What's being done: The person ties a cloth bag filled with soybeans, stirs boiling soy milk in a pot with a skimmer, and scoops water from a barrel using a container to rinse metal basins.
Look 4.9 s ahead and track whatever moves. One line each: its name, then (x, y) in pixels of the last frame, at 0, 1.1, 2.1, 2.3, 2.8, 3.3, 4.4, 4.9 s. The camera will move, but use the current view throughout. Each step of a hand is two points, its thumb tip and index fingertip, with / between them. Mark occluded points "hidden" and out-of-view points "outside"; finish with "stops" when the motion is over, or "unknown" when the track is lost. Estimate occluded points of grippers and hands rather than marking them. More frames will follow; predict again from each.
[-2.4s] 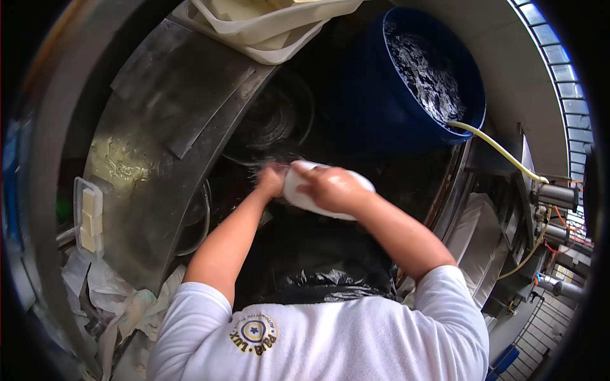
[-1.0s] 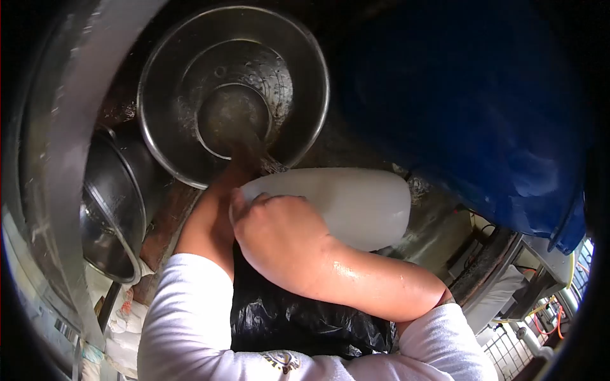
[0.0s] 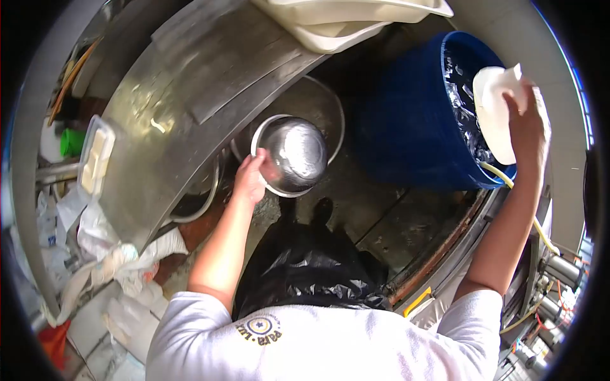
white plastic jug scoop: (498, 112) hidden (442, 109) (444, 106) (506, 121) (384, 212) (515, 94) (471, 100)
large steel basin: (294, 119) (287, 129) (344, 66) (345, 70) (302, 101) (259, 137) (268, 140) (264, 122)
left hand: (259, 150)/(265, 154) (267, 170)/(267, 173) (378, 82)/(375, 74) (377, 86)/(374, 80) (283, 85)/(273, 82) (255, 115)/(247, 114) (271, 119)/(263, 117) (263, 126)/(257, 109)
right hand: (512, 93)/(525, 77) (447, 113)/(442, 112) (447, 112)/(443, 113) (444, 114)/(445, 113) (533, 130)/(537, 134) (396, 209)/(411, 193) (543, 106)/(549, 114) (459, 124)/(458, 117)

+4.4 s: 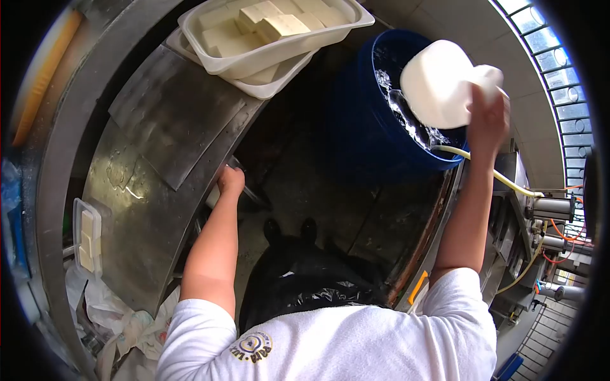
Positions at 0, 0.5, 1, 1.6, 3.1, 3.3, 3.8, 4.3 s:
white plastic jug scoop: (444, 84) (412, 93) (426, 106) (351, 230) (429, 107) (421, 105) (422, 105) (424, 193)
large steel basin: (238, 186) (229, 171) (240, 160) (251, 183) (239, 172) (252, 151) stops
left hand: (236, 168)/(228, 167) (231, 176)/(221, 162) (253, 187)/(251, 178) (275, 225)/(276, 219) (221, 186)/(212, 187) (222, 177)/(214, 178) (240, 197)/(226, 185) (223, 183)/(199, 154)
right hand: (474, 85)/(483, 89) (406, 119)/(404, 112) (453, 98)/(453, 104) (346, 224)/(345, 194) (420, 120)/(418, 110) (410, 125)/(408, 118) (443, 92)/(451, 100) (452, 178)/(457, 173)

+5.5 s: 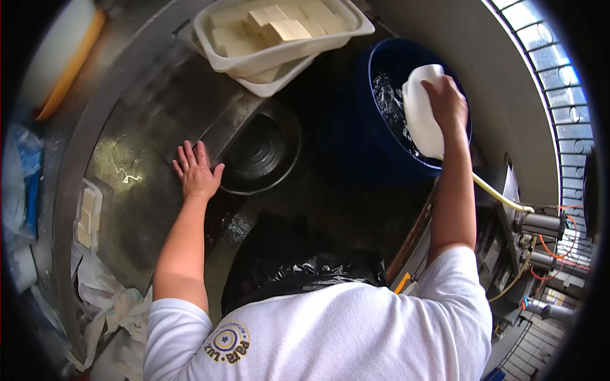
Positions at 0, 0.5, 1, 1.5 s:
white plastic jug scoop: (425, 110) (398, 98) (444, 135) (385, 313)
left hand: (220, 166)/(199, 141) (222, 164)/(202, 140) (223, 166)/(201, 143) (222, 176)/(205, 151)
right hand: (426, 81)/(442, 81) (389, 110)/(397, 104) (491, 107)/(489, 110) (440, 305)/(428, 302)

